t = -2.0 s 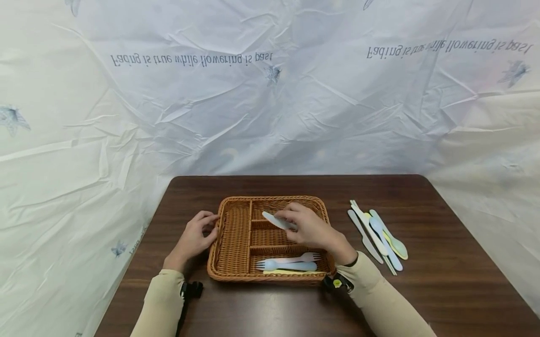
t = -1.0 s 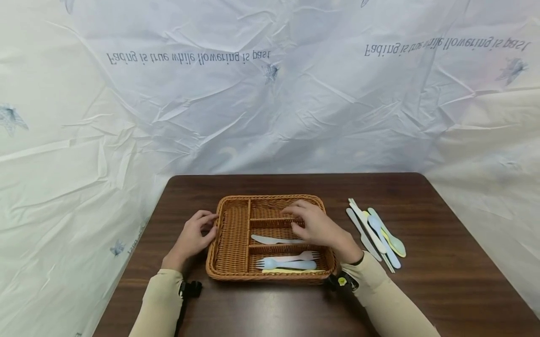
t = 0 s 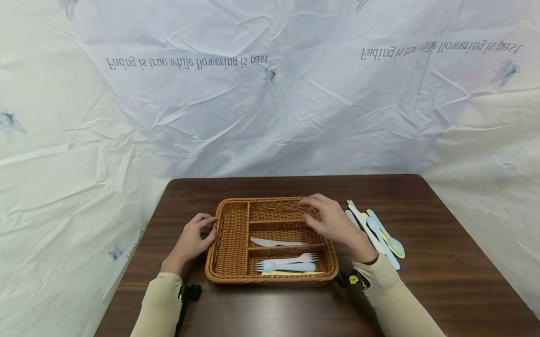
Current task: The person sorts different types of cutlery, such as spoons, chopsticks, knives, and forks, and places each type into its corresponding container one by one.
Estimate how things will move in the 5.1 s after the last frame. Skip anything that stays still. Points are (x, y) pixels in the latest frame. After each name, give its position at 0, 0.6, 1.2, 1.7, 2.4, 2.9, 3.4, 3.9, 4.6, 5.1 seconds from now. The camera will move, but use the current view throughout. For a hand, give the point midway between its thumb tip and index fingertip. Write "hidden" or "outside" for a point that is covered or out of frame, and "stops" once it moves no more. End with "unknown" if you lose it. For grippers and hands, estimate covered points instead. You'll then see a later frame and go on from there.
right hand: (303, 211) (314, 205) (333, 199) (347, 202) (360, 209) (366, 214) (368, 223) (367, 228) stops

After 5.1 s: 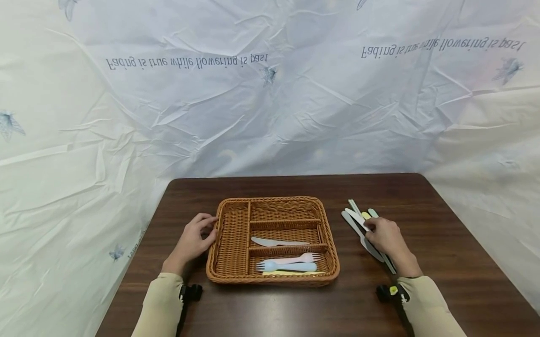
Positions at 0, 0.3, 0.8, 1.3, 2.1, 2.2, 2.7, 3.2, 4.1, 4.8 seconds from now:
white plastic knife: (368, 227) (368, 226) (366, 219) (358, 210) (336, 203) (333, 203) (322, 203) (311, 203) (291, 211) (285, 234)
right hand: (370, 231) (370, 228) (369, 220) (362, 214) (339, 207) (336, 207) (325, 206) (314, 207) (293, 216) (291, 219)

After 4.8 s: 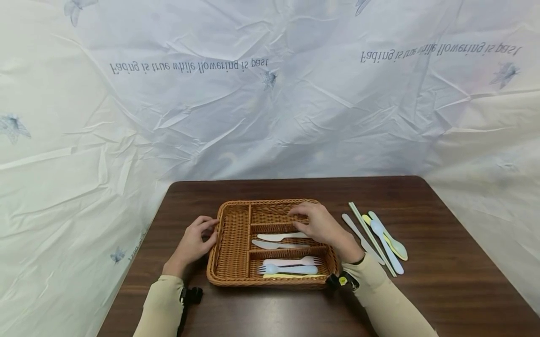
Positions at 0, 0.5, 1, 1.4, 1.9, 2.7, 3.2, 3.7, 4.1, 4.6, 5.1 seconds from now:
right hand: (292, 221) (295, 219) (301, 217) (311, 217) (322, 214) (343, 213) (352, 220) (357, 227) (358, 232) stops

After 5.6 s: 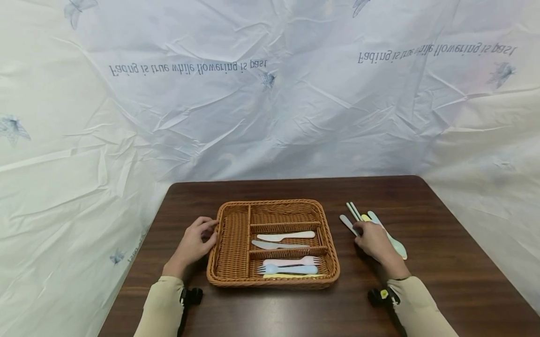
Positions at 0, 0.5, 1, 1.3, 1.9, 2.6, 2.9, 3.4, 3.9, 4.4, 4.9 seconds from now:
light gray plastic knife: (360, 238) (361, 234) (359, 226) (355, 222) (340, 213) (323, 213) (317, 213) (308, 215) (282, 240) stops
right hand: (359, 235) (361, 230) (358, 222) (356, 218) (340, 212) (323, 212) (316, 213) (306, 216) (292, 224) (298, 219) (312, 213)

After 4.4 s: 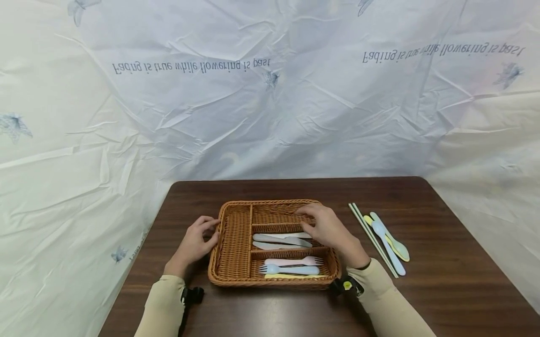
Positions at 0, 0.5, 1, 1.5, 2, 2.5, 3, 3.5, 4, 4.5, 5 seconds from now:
right hand: (300, 219) (314, 214) (338, 206) (363, 203) (374, 210) (377, 217) (377, 220) (379, 225) (379, 227) (377, 224) (373, 219)

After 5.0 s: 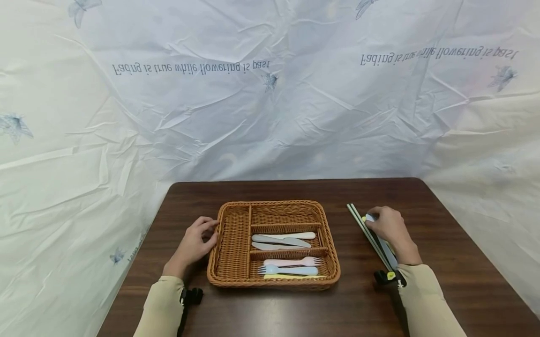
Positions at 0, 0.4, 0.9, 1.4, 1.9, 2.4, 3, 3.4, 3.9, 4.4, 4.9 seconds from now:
light blue plastic spoon: (382, 243) (375, 236) (365, 229) (348, 222) (337, 217) (328, 215) (319, 213) (311, 210) (301, 208) (282, 220) (282, 220)
right hand: (371, 219) (361, 213) (350, 207) (331, 202) (319, 199) (310, 198) (301, 196) (292, 196) (282, 197) (278, 200) (288, 197)

